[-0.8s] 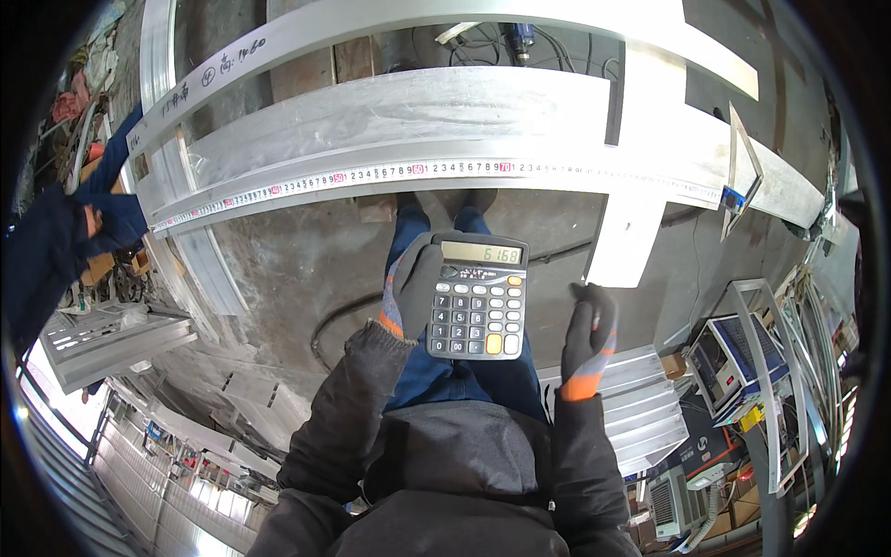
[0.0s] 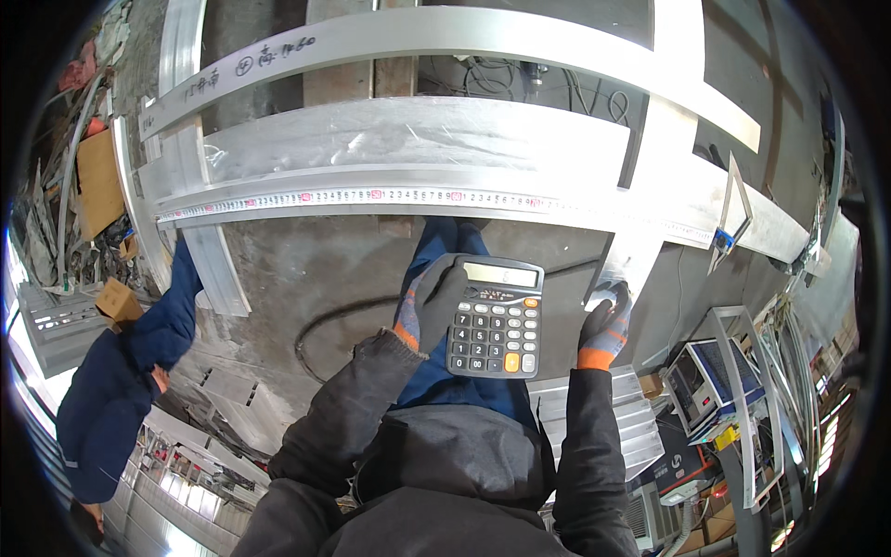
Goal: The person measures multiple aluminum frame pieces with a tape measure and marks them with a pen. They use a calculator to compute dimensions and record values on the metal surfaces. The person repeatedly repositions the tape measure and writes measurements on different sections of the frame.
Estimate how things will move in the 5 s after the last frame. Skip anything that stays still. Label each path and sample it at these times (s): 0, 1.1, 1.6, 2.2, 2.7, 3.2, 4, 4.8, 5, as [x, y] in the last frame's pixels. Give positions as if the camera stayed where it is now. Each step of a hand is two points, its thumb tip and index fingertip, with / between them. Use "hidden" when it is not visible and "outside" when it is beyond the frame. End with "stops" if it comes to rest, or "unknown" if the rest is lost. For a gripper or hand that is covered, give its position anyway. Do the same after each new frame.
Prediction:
grey desktop calculator: [496, 317] [490, 288] [490, 287] [491, 288] [489, 287] [489, 286] [491, 289] [477, 290] [475, 291]
left hand: [462, 275]/[470, 264] [451, 248]/[452, 206] [453, 246]/[452, 205] [452, 249]/[450, 208] [451, 248]/[451, 207] [452, 247]/[451, 206] [453, 247]/[452, 206] [451, 248]/[462, 204] [451, 251]/[465, 206]
right hand: [608, 302]/[619, 285] [610, 307]/[619, 286] [610, 307]/[620, 285] [608, 307]/[619, 287] [609, 307]/[619, 287] [609, 307]/[618, 287] [610, 307]/[619, 287] [496, 233]/[498, 215] [491, 234]/[497, 213]

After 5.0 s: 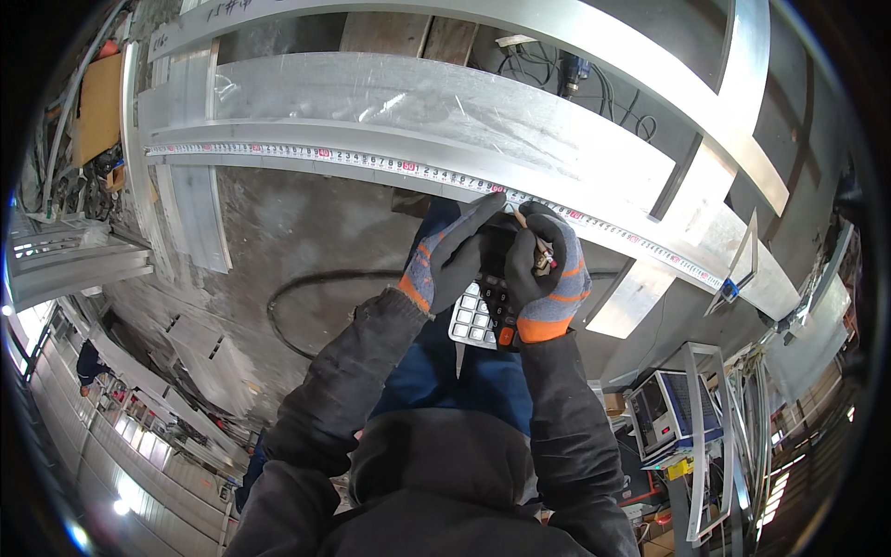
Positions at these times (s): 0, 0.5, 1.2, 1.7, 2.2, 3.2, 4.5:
grey desktop calculator: [489, 291] [489, 293] [494, 291] [502, 290] [500, 287] [499, 286] [540, 304]
marking pencil: [535, 238] [531, 242] [550, 254] [553, 342] hidden hidden hidden
left hand: [471, 243]/[497, 199] [471, 244]/[498, 198] [474, 237]/[496, 194] [475, 239]/[484, 193] [470, 237]/[478, 191] [468, 239]/[478, 194] [522, 256]/[536, 212]
right hand: [521, 236]/[533, 215] [519, 238]/[527, 219] [545, 254]/[554, 237] [532, 333]/[533, 319] [620, 323]/[631, 306] [615, 322]/[625, 304] [614, 322]/[624, 303]

